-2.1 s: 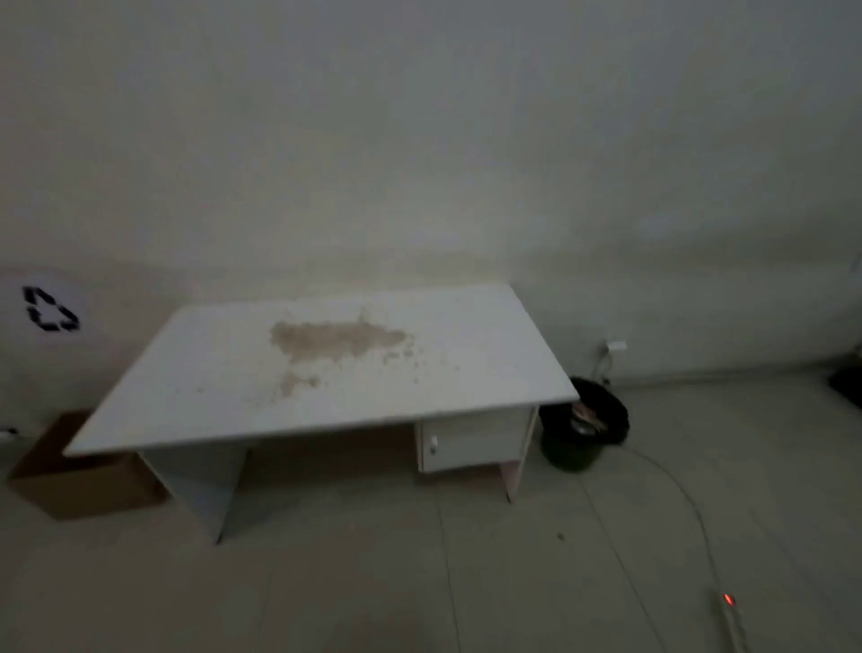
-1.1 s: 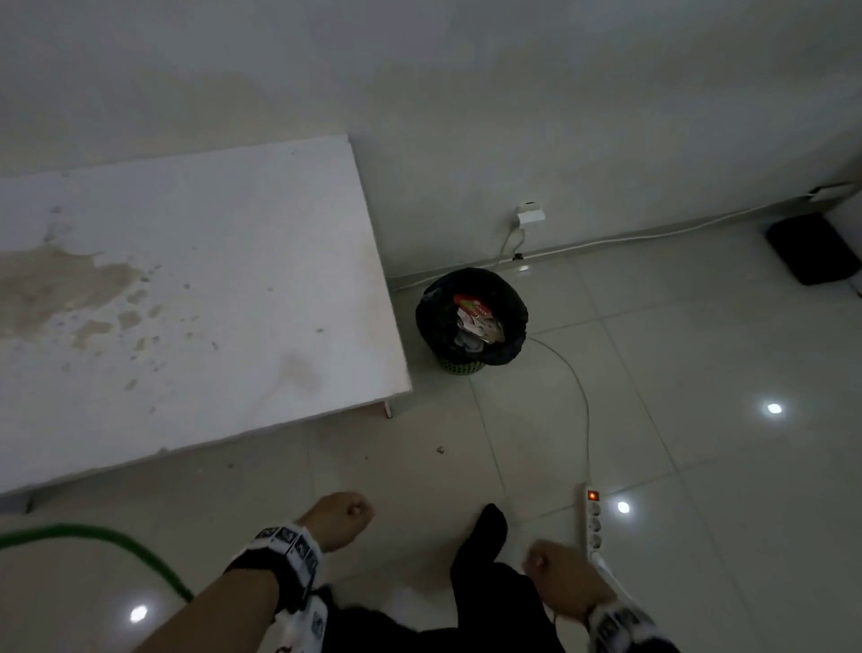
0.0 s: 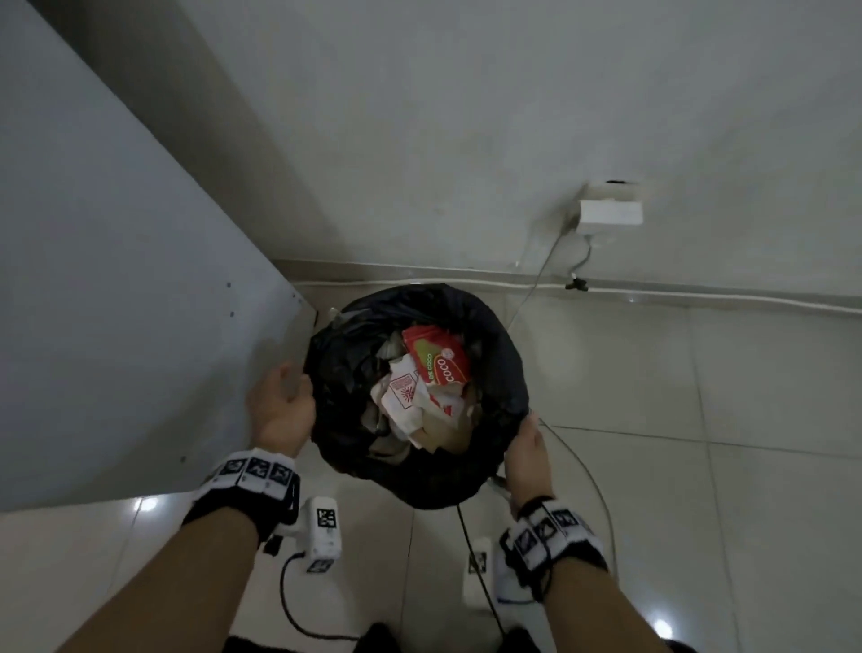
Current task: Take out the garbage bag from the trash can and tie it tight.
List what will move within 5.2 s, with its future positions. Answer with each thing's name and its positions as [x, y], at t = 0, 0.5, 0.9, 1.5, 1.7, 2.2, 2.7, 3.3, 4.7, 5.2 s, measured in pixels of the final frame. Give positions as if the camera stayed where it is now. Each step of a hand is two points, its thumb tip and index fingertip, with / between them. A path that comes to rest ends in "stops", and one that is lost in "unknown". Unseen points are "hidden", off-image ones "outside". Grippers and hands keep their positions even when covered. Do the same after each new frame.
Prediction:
black garbage bag with red drawstring: [416, 393] [415, 386] [422, 391] [426, 372] [429, 375] [422, 358] [425, 357] [422, 370] [450, 400] [478, 393]
left hand: [300, 378]/[299, 372] [329, 390]/[339, 403] [340, 414]/[338, 413] [345, 388]/[356, 394] [351, 398]/[356, 394] [293, 337]/[291, 328] [350, 351]/[332, 369] [321, 317]/[315, 330] [392, 353]/[355, 341] [416, 405]/[398, 404]
right hand: [527, 411]/[504, 428] [511, 405]/[499, 411] [512, 408]/[502, 412] [526, 375]/[520, 396] [513, 412]/[506, 415] [543, 336]/[544, 322] [513, 359]/[519, 358] [555, 288]/[545, 280] [460, 320]/[481, 338] [562, 298]/[553, 300]

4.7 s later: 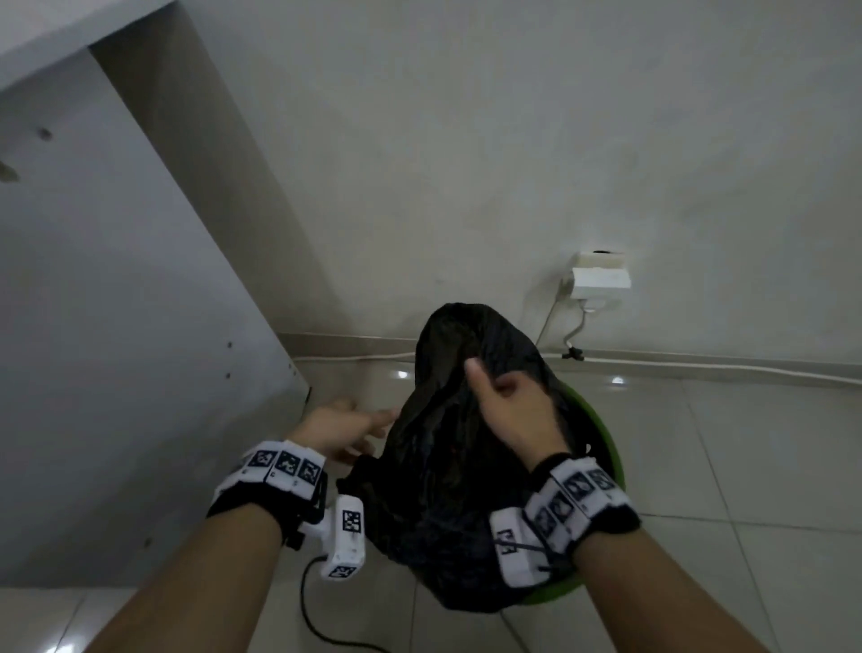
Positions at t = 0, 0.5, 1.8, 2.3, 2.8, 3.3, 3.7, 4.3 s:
black garbage bag with red drawstring: [461, 460] [491, 450] [457, 371] [472, 366] [482, 378] [485, 397] [477, 377] [489, 416]
left hand: [399, 408]/[357, 401] [422, 469]/[400, 472] [297, 244]/[317, 238] outside/[219, 10] [299, 14]/[334, 44] [408, 121]/[429, 104] [297, 39]/[324, 15] [504, 124]/[517, 83]
right hand: [471, 368]/[490, 392] [571, 344]/[562, 345] [657, 242]/[644, 249] [755, 280]/[725, 293] [797, 256]/[761, 263] [646, 239]/[660, 277] [776, 230]/[753, 229] [685, 248]/[687, 239]

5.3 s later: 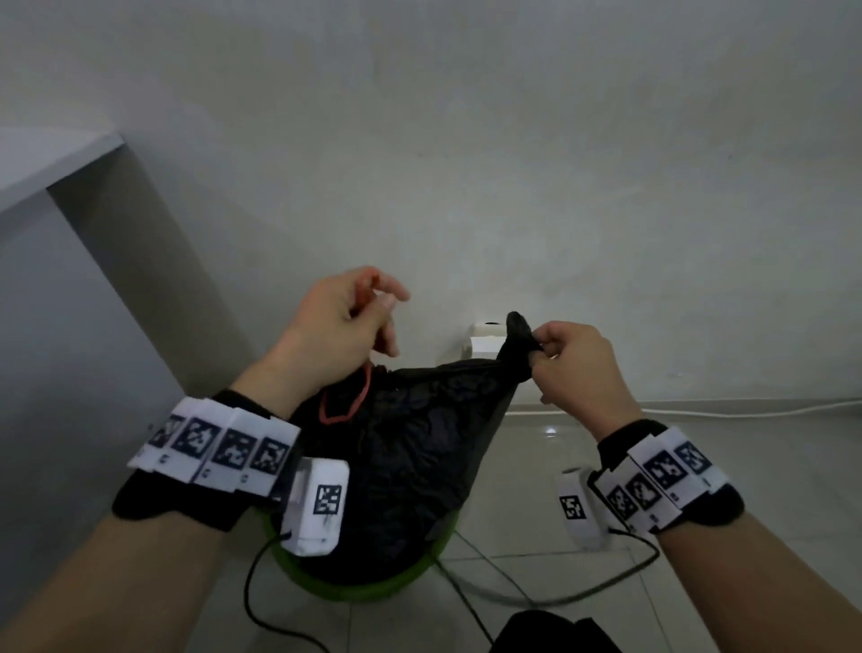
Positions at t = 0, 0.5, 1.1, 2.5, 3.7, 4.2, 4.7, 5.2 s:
black garbage bag with red drawstring: [401, 460] [411, 469] [403, 466] [397, 456] [376, 481] [379, 473] [371, 479] [367, 509]
left hand: [389, 295]/[401, 299] [439, 373]/[427, 389] [418, 322]/[426, 334] [337, 323]/[354, 356] [392, 335]/[389, 352] [374, 301]/[358, 333] [340, 277]/[337, 319] [381, 386]/[382, 411]
right hand: [536, 356]/[527, 356] [499, 391]/[505, 383] [519, 331]/[525, 340] [556, 210]/[529, 196] [344, 283]/[336, 306] [395, 332]/[372, 292] [381, 345]/[374, 364] [383, 347]/[369, 353]

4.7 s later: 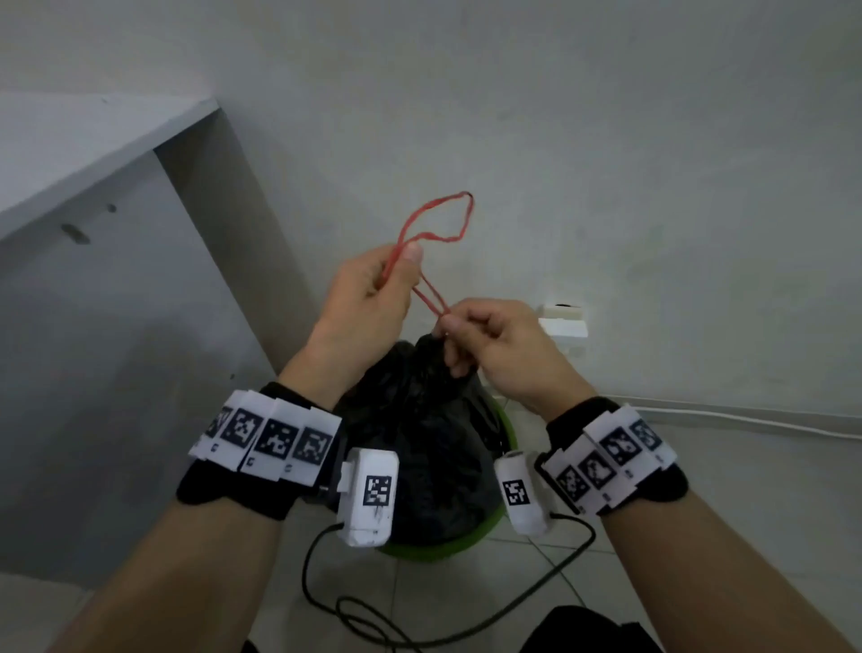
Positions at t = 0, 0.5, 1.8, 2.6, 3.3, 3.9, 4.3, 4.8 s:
black garbage bag with red drawstring: [428, 451] [422, 479] [409, 451] [420, 425] [411, 443] [425, 475] [409, 471] [429, 466]
left hand: [412, 242]/[406, 286] [444, 359]/[443, 384] [398, 311]/[433, 324] [293, 346]/[284, 317] [390, 381]/[392, 381] [427, 435]/[402, 436] [392, 420]/[383, 423] [424, 459]/[442, 450]
right hand: [447, 316]/[439, 335] [448, 320]/[434, 324] [433, 320]/[419, 326] [551, 336]/[546, 327] [444, 378]/[434, 368] [429, 399]/[433, 409] [411, 480]/[405, 419] [439, 431]/[426, 429]

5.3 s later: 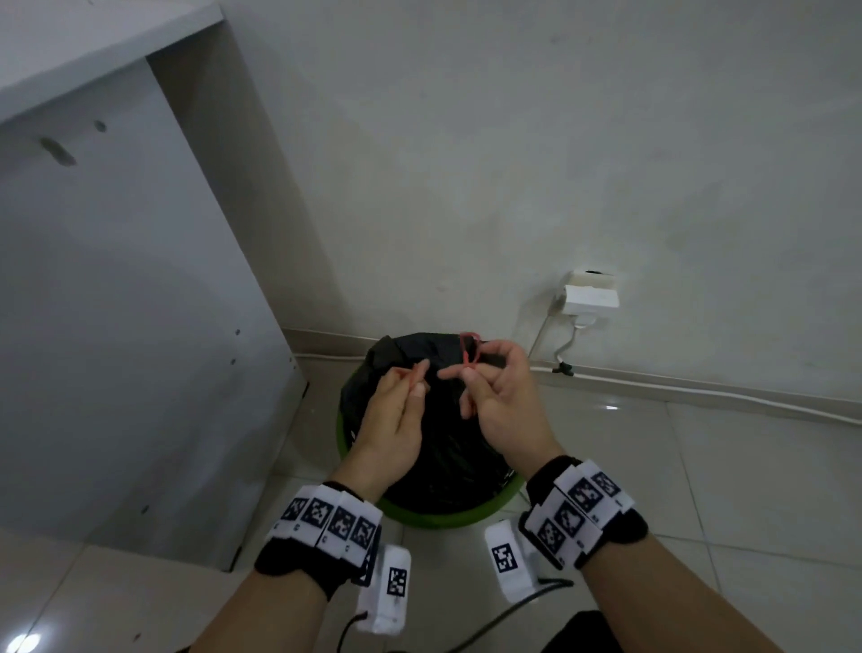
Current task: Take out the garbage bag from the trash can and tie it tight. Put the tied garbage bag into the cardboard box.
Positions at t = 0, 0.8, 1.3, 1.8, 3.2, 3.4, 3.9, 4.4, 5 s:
black garbage bag with red drawstring: [438, 431] [445, 432] [445, 429] [445, 430] [442, 431] [441, 433] [433, 436] [428, 439] [424, 369]
left hand: [416, 386]/[426, 360] [434, 393]/[426, 380] [439, 416]/[436, 353] [451, 401]/[450, 403] [440, 424]/[441, 388] [416, 414]/[425, 398] [366, 403]/[369, 401] [357, 455]/[353, 462] [359, 468]/[356, 458]
right hand: [470, 370]/[479, 354] [451, 403]/[439, 394] [460, 380]/[455, 372] [450, 434]/[450, 452] [448, 397]/[453, 381] [413, 419]/[411, 359] [443, 387]/[442, 380] [460, 340]/[445, 365] [472, 156]/[477, 218]

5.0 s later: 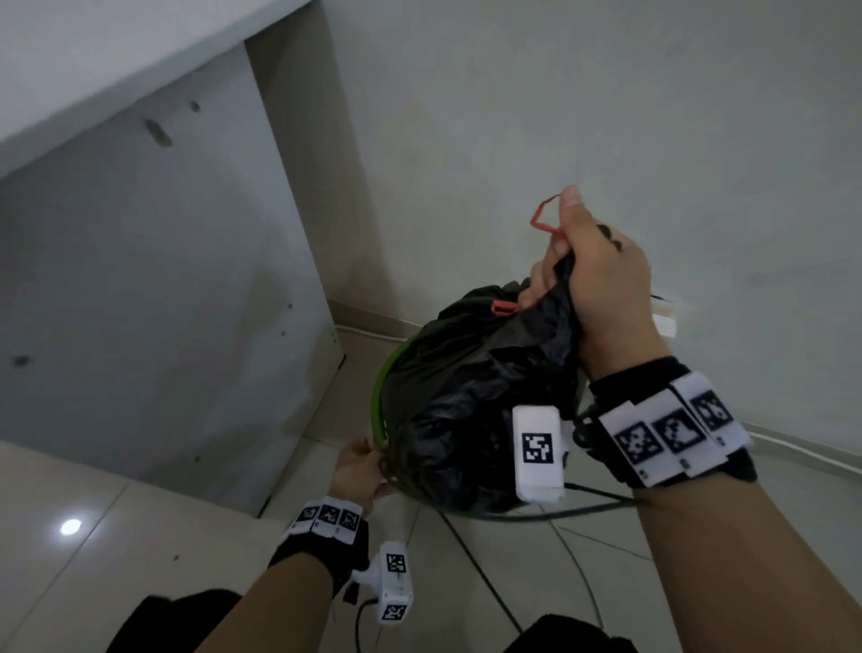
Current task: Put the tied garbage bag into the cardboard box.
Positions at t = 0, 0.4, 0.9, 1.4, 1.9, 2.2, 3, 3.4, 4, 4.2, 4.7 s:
black garbage bag with red drawstring: [478, 397] [611, 313] hidden hidden hidden hidden hidden outside outside outside outside
left hand: [391, 458]/[391, 450] [313, 529]/[318, 548] unknown
right hand: [564, 190]/[559, 257] outside/[815, 10] unknown

